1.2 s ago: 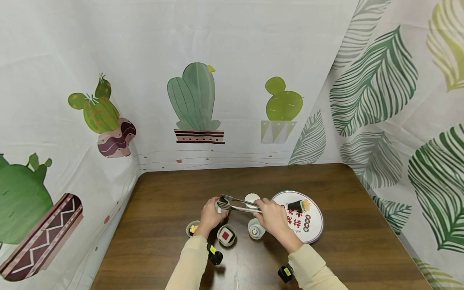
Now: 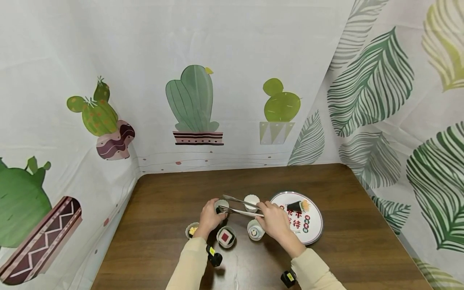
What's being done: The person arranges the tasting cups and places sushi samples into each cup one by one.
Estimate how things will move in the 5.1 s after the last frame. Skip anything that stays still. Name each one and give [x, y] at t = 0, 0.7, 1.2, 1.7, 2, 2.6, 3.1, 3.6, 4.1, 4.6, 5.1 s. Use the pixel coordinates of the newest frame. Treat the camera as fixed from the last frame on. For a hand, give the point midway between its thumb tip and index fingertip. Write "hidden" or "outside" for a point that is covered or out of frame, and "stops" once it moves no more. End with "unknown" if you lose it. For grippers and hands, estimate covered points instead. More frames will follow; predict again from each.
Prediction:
metal tongs: [244, 206] [254, 206] [265, 205] [284, 204] [295, 205] [312, 207] [318, 211] [319, 212] stops
right hand: [260, 212] [270, 213] [283, 212] [303, 212] [314, 214] [331, 218] [338, 221] [339, 222] stops

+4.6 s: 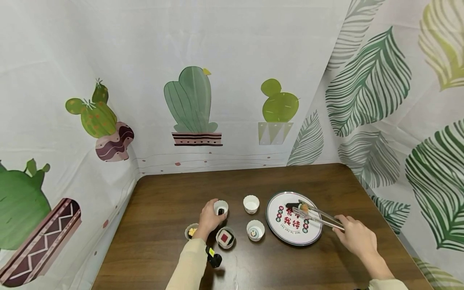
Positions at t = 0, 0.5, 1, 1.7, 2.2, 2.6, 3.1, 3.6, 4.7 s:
left hand: [223, 208] [223, 208] [225, 203] [235, 195] [241, 191] [245, 193] [247, 198] [249, 202] [252, 203]

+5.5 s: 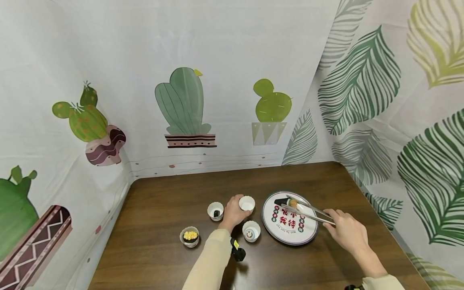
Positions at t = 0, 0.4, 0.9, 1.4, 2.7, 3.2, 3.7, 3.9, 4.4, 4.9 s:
metal tongs: [309, 211] [303, 209] [294, 207] [285, 205] [270, 203] [267, 202] [264, 200] [264, 200] [266, 200] [270, 198]
cone-shaped sushi hand roll: [286, 202] [281, 201] [272, 199] [264, 198] [252, 201] [250, 201] stops
right hand: [327, 219] [322, 217] [314, 213] [304, 210] [288, 205] [286, 204] stops

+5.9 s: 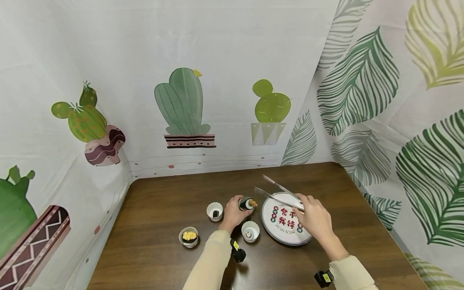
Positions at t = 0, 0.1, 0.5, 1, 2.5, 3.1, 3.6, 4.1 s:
metal tongs: [282, 194] [285, 193] [298, 192] [309, 197] [323, 202] [322, 204] stops
left hand: [248, 205] [248, 204] [248, 205] [248, 204] [243, 202] [235, 205] [228, 207] [220, 207]
right hand: [298, 203] [301, 203] [314, 203] [326, 208] [338, 216] [338, 218] [337, 219] [336, 221]

